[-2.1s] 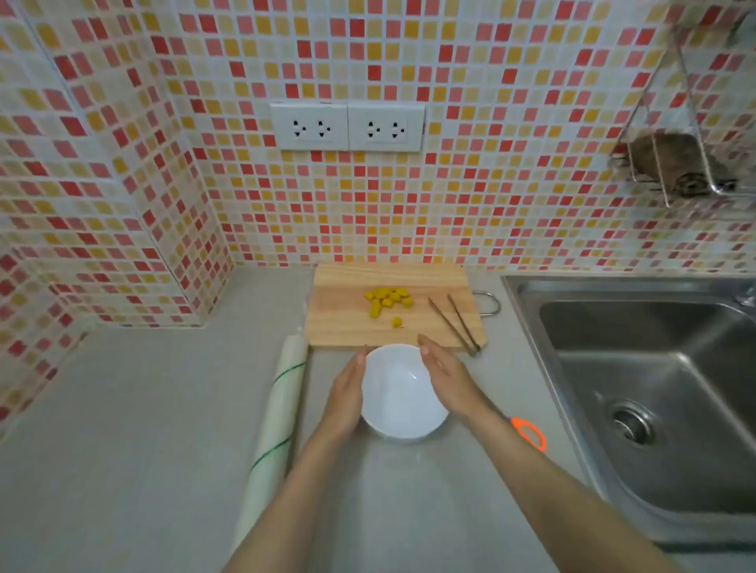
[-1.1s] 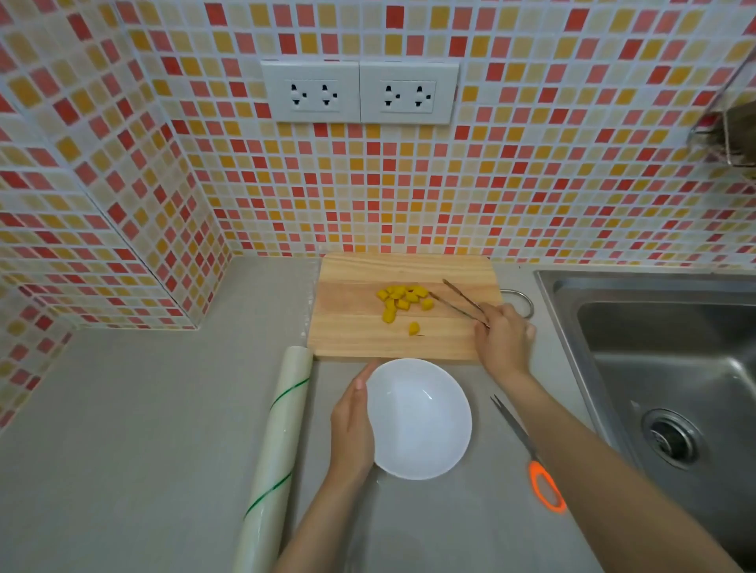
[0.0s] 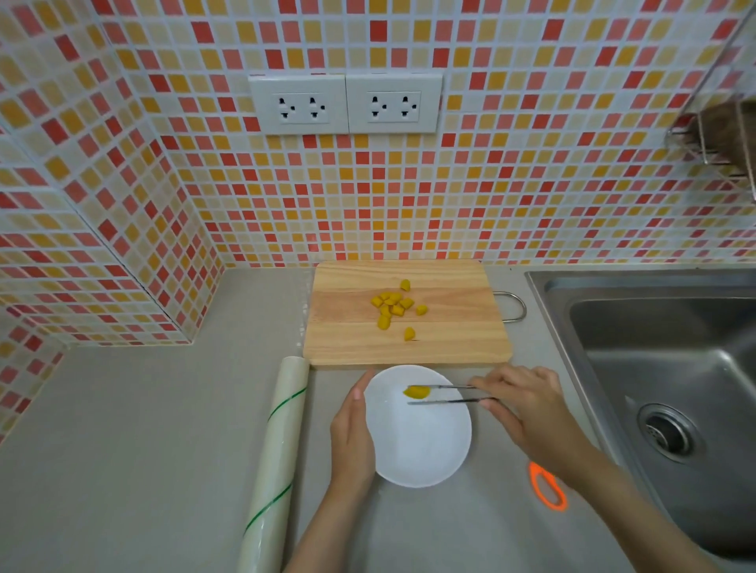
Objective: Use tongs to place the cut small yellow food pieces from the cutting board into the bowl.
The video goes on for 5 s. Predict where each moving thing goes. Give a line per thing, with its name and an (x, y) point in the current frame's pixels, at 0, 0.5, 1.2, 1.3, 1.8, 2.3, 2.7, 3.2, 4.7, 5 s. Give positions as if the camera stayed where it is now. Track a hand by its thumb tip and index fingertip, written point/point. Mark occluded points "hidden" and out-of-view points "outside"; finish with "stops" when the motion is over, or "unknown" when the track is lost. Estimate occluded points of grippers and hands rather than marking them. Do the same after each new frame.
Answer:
metal tongs: (452, 393) (444, 313) (438, 321) (439, 338) (457, 346) (440, 351) (455, 396) (416, 334) (429, 325) (411, 307)
yellow food piece: (416, 391) (397, 411) stops
clump of yellow food pieces: hidden hidden (416, 306) (414, 320) (406, 462) stops
yellow food piece: (409, 334) (409, 334) (409, 334) (409, 334) (409, 334) (407, 333) (395, 408) (414, 440) stops
right hand: (486, 406)/(470, 389) (457, 327)/(454, 314) (451, 331)/(441, 322) (453, 350)/(442, 337) (471, 364)/(459, 344) (457, 361)/(445, 347) (473, 411)/(457, 383) (427, 346)/(425, 340) (439, 341)/(438, 332) (419, 317)/(422, 304)

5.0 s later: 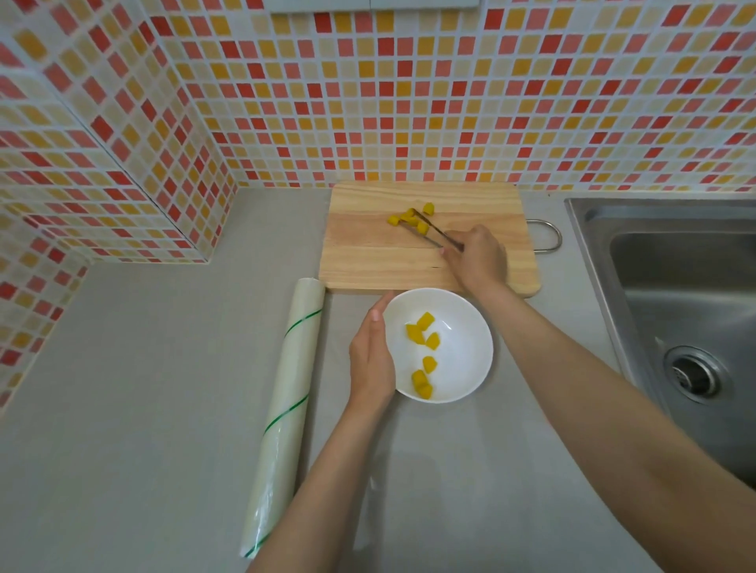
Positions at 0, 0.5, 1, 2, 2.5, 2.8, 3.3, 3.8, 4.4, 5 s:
metal tongs: (435, 232) (458, 254) (477, 284) (432, 224) (465, 333) (460, 229) (446, 246) (464, 336) (455, 232) (466, 247)
yellow food piece: (413, 219) (421, 229) (415, 361) stops
yellow food piece: hidden (406, 216) (406, 216) (408, 212) (407, 349) (400, 345) stops
yellow food piece: (422, 228) (442, 241) (419, 232) (419, 232) (419, 232) (419, 232) (418, 234) (436, 367) stops
yellow food piece: (429, 208) (429, 208) (429, 208) (429, 208) (429, 208) (429, 208) (429, 208) (429, 208) (429, 208) (437, 226)
right hand: (442, 244)/(447, 230) (472, 270)/(471, 255) (489, 304)/(480, 284) (447, 231)/(443, 230) (484, 339)/(464, 323) (470, 241)/(468, 227) (461, 252)/(455, 243) (486, 350)/(471, 326) (470, 242)/(470, 237) (481, 259)/(477, 248)

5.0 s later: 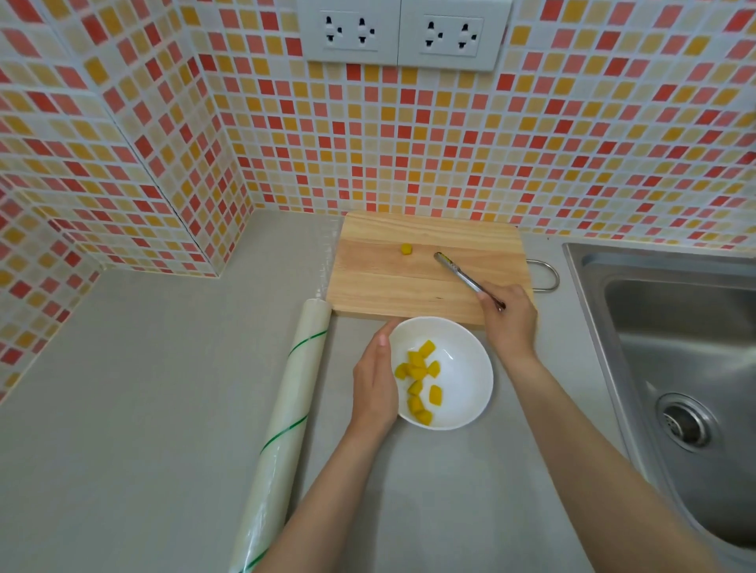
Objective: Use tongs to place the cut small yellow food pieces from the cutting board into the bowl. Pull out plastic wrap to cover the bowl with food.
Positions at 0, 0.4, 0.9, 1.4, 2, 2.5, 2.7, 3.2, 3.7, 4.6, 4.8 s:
metal tongs: (469, 280) (493, 374) (476, 362) (473, 363) (431, 257) (460, 275) (500, 350) (511, 290) (492, 278) (498, 287) (498, 287)
roll of plastic wrap: (285, 430) (285, 430) (285, 430) (285, 430) (285, 430) (285, 430) (285, 430) (285, 430) (285, 430) (278, 441) (274, 441)
yellow food piece: (443, 259) (460, 378) (443, 377) (427, 387) hidden hidden hidden hidden hidden hidden hidden
yellow food piece: (405, 249) (405, 249) (405, 249) (405, 249) (405, 249) (425, 255) (455, 332) (462, 386) stops
left hand: (381, 333)/(405, 320) (381, 335)/(406, 321) (383, 332)/(409, 320) (380, 333)/(403, 318) (383, 333)/(404, 318) (384, 334)/(406, 319) (382, 333)/(406, 320) (380, 333)/(400, 315) (354, 315)/(373, 298) (277, 398)/(278, 364) (263, 390)/(276, 357)
right hand: (482, 293)/(479, 282) (527, 387)/(515, 367) (501, 364)/(484, 339) (499, 358)/(491, 374) (444, 263)/(445, 257) (474, 285)/(468, 272) (519, 366)/(506, 347) (522, 304)/(519, 292) (501, 296)/(509, 289) (274, 409)/(309, 380) (296, 400)/(295, 383)

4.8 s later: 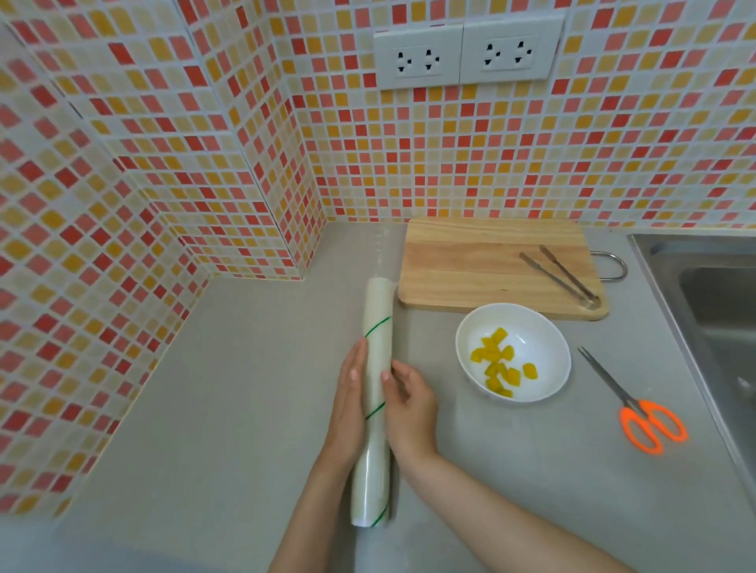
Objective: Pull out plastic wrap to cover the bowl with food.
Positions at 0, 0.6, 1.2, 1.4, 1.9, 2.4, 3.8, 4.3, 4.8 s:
roll of plastic wrap: (374, 402) (448, 347) (506, 352) (509, 344) (497, 340) (489, 338) (491, 317) (459, 314) (464, 317)
left hand: (357, 366)/(363, 339) (440, 324)/(418, 288) (513, 301)/(500, 295) (523, 289)/(506, 285) (503, 274)/(517, 292) (468, 265)/(508, 283) (472, 244)/(516, 255) (439, 244)/(471, 243) (444, 238)/(506, 259)
right hand: (384, 375)/(382, 362) (472, 313)/(466, 315) (552, 289)/(555, 293) (557, 289)/(560, 293) (530, 271)/(536, 285) (527, 258)/(521, 272) (525, 333)/(477, 344) (517, 374)/(516, 381) (497, 266)/(473, 287)

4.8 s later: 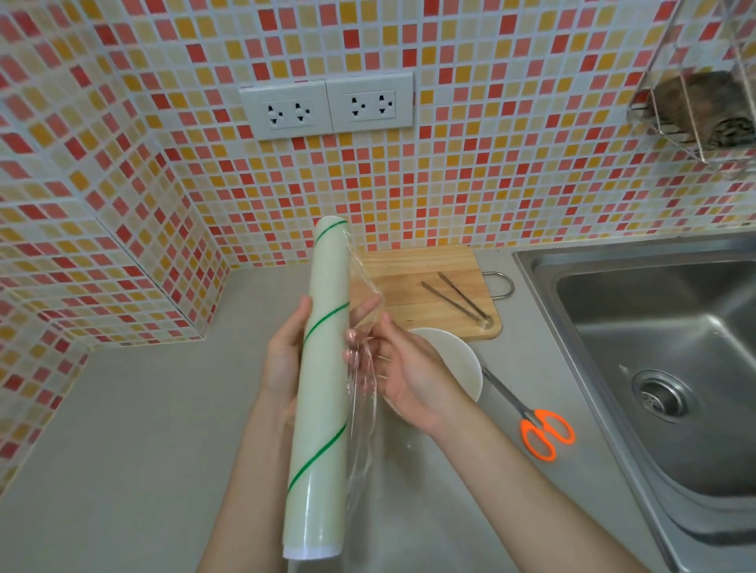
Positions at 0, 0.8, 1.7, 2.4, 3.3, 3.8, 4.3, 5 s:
roll of plastic wrap: (324, 384) (334, 395) (351, 395) (348, 401) stops
left hand: (317, 293)/(383, 304) (360, 326)/(356, 331) (371, 331)/(354, 318) (368, 346)/(326, 326) (368, 348)/(319, 327) (370, 348)/(318, 327) (370, 348)/(319, 329) (369, 350)/(315, 334)
right hand: (377, 312)/(355, 336) (456, 296)/(446, 312) (500, 307)/(499, 325) (479, 341)/(480, 342) (455, 306)/(450, 292) (433, 306)/(418, 319) (441, 309)/(419, 323) (480, 357)/(483, 335)

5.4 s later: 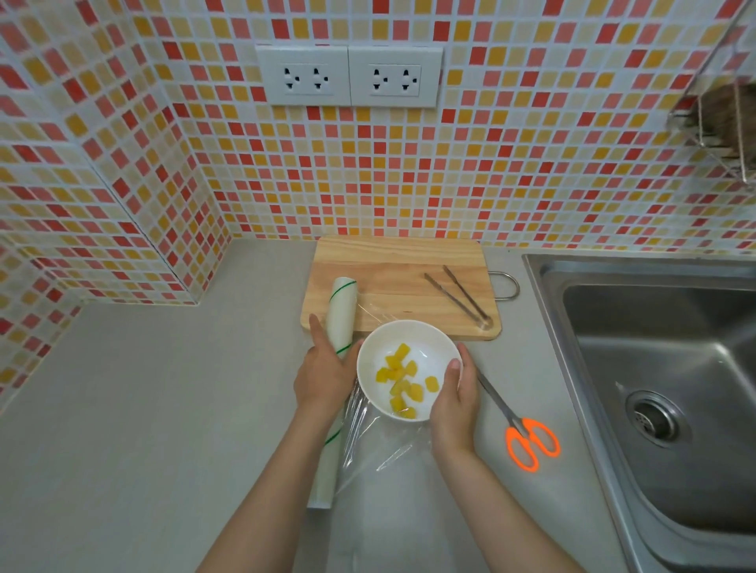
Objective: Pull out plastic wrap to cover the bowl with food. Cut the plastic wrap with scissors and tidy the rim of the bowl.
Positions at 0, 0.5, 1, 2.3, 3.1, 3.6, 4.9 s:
white bowl: (410, 370) (414, 369) (415, 367) (390, 386) stops
roll of plastic wrap: (333, 390) (312, 396) (308, 391) (312, 385) (311, 386) (309, 389) (286, 401)
orange-handled scissors: (517, 424) (517, 424) (517, 424) (401, 557) (356, 487) (347, 456) (319, 382)
left hand: (361, 337)/(310, 314) (326, 343)/(324, 339) (324, 341)/(313, 326) (323, 339)/(315, 334) (321, 340)/(317, 332) (314, 340)/(315, 335) (289, 343)/(301, 355)
right hand: (458, 361)/(459, 342) (466, 360)/(454, 343) (466, 353)/(455, 341) outside/(395, 559) (328, 509)/(356, 496) (317, 459)/(342, 469) (299, 365)/(311, 402)

